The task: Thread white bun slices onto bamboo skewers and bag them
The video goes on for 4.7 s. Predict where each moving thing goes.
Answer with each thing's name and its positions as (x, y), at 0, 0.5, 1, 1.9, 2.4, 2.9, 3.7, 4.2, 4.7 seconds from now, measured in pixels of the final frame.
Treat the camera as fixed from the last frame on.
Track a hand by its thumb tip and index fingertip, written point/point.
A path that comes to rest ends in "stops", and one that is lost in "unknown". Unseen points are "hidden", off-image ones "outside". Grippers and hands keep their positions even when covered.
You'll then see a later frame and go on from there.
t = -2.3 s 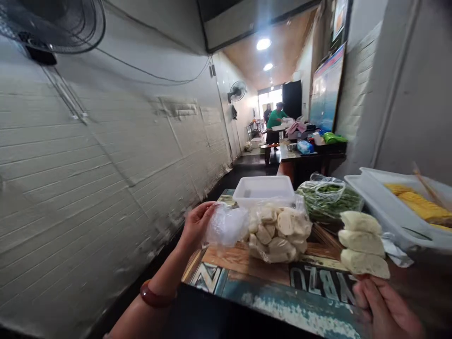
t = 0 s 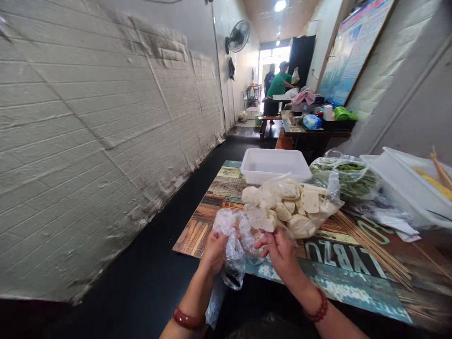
skewer with three white bun slices: (256, 209) (258, 213) (417, 213) outside outside outside (293, 191) (252, 199) (257, 194)
small clear plastic bag: (234, 241) (247, 260) (328, 246) (387, 210) (388, 208) (413, 230) (253, 245) (232, 249) (238, 257)
left hand: (235, 232)/(235, 228) (254, 249)/(251, 238) (327, 248)/(316, 234) (418, 212)/(416, 204) (391, 197)/(391, 198) (426, 213)/(421, 211) (259, 227)/(258, 215) (230, 234)/(238, 232) (212, 227)/(211, 222)
right hand: (268, 232)/(260, 231) (268, 235)/(260, 233) (412, 242)/(385, 236) outside outside outside (300, 224)/(291, 225) (254, 224)/(252, 228) (254, 217)/(254, 218)

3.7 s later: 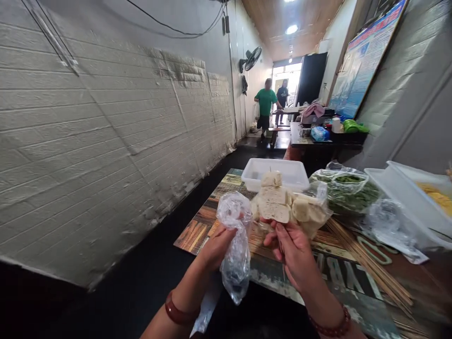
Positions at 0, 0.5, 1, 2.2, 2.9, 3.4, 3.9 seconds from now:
skewer with three white bun slices: (273, 196) (245, 201) (250, 197) (233, 200) (231, 203) (237, 201) (233, 202)
small clear plastic bag: (235, 241) (219, 244) (225, 252) (220, 248) (215, 238) (219, 226) (219, 224)
left hand: (242, 226)/(245, 216) (220, 231)/(228, 231) (207, 225)/(208, 221) (224, 245)/(229, 234) (225, 245)/(232, 224) (210, 212)/(213, 215) (216, 205)/(218, 205)
right hand: (273, 224)/(269, 226) (239, 223)/(239, 228) (241, 218)/(243, 220) (232, 216)/(231, 217) (225, 217)/(228, 221) (234, 219)/(235, 217) (232, 218)/(233, 219)

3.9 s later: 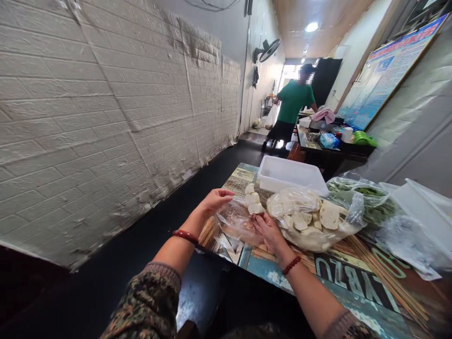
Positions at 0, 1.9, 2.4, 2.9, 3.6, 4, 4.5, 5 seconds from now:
skewer with three white bun slices: (252, 199) (238, 213) (236, 213) (233, 208) stops
small clear plastic bag: (239, 220) (242, 214) (240, 218) (234, 215) (236, 211) (239, 206) stops
left hand: (236, 200)/(235, 199) (234, 203)/(233, 194) (215, 212)/(212, 199) (242, 237)/(244, 218) (236, 234)/(242, 218) (220, 220)/(225, 209) (221, 230)/(224, 228) (278, 235)/(275, 233)
right hand: (255, 216)/(255, 216) (242, 224)/(244, 235) (243, 245)/(234, 242) (250, 210)/(249, 198) (252, 195)/(250, 183) (256, 226)/(251, 212) (250, 236)/(245, 225) (303, 252)/(295, 244)

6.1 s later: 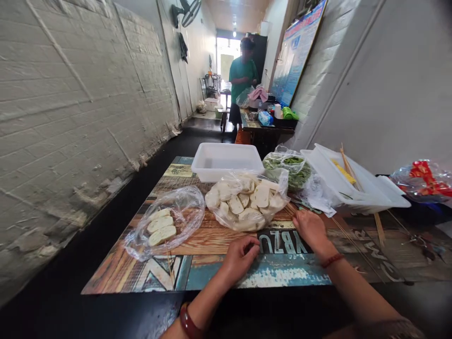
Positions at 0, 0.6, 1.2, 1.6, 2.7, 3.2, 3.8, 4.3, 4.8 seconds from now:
single bamboo skewer: hidden hidden hidden (324, 256) (271, 277) (287, 294) (287, 293) (277, 290) (268, 320)
white bun slice: (262, 196) (262, 196) (262, 196) (262, 196) (262, 196) (260, 191) (261, 198) (215, 231) (210, 253)
left hand: (260, 247)/(261, 249) (256, 253)/(260, 255) (255, 254)/(260, 256) (257, 250)/(260, 253) (229, 220)/(229, 221) (264, 196)/(256, 187) (266, 203)/(261, 192) (218, 227)/(214, 220) (215, 261)/(213, 240)
right hand: (295, 218)/(298, 221) (288, 217)/(288, 210) (288, 213)/(288, 208) (313, 222)/(309, 220) (257, 246)/(251, 251) (261, 245)/(258, 253) (264, 244)/(256, 249) (257, 254)/(251, 258) (244, 282)/(234, 265)

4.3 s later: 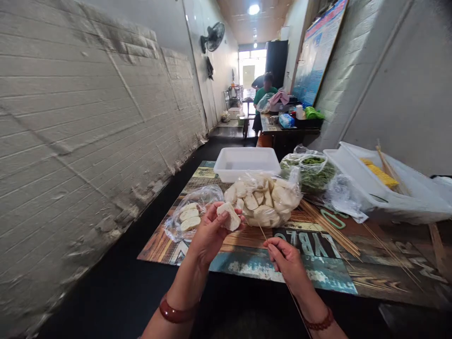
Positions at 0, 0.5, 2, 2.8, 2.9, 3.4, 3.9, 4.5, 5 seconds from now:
single bamboo skewer: (286, 280) (274, 301) (265, 300) (267, 306) (267, 304) (266, 306) (264, 307) (263, 304) (261, 304)
white bun slice: (228, 217) (225, 236) (230, 238) (234, 241) (234, 241) (234, 246) (237, 250) (237, 254) (239, 257)
left hand: (230, 211)/(228, 207) (228, 241)/(228, 226) (229, 234)/(233, 232) (235, 241)/(235, 234) (234, 242)/(234, 233) (230, 242)/(235, 235) (236, 247)/(238, 242) (228, 248)/(238, 242) (232, 253)/(241, 248)
right hand: (267, 244)/(263, 249) (253, 265)/(246, 251) (247, 272)/(238, 255) (247, 270)/(239, 254) (247, 271)/(240, 254) (249, 274)/(241, 260) (249, 273)/(242, 268) (251, 278)/(244, 274) (249, 277)/(244, 280)

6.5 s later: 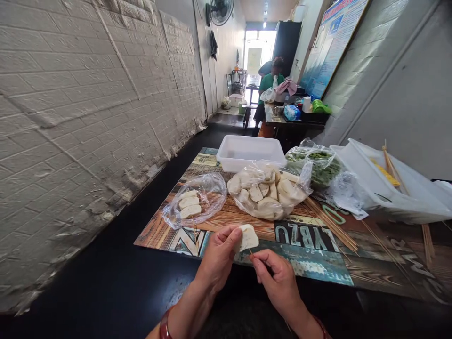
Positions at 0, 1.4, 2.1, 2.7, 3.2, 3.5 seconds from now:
single bamboo skewer: (270, 290) (287, 276) (285, 277) (287, 279) (283, 289) (281, 289)
white bun slice: (246, 237) (265, 233) (263, 233) (267, 236) (259, 247) (258, 247)
white bun slice: hidden (261, 172) (262, 174) (244, 203) (244, 213) (242, 214)
left hand: (244, 229)/(247, 233) (243, 177)/(242, 167) (258, 181)/(259, 173) (248, 202)/(243, 198) (245, 210)/(245, 205) (243, 211)/(243, 206)
right hand: (254, 258)/(249, 266) (272, 245)/(267, 253) (269, 245)/(263, 250) (273, 250)/(267, 254) (266, 262)/(259, 268) (265, 262)/(258, 266)

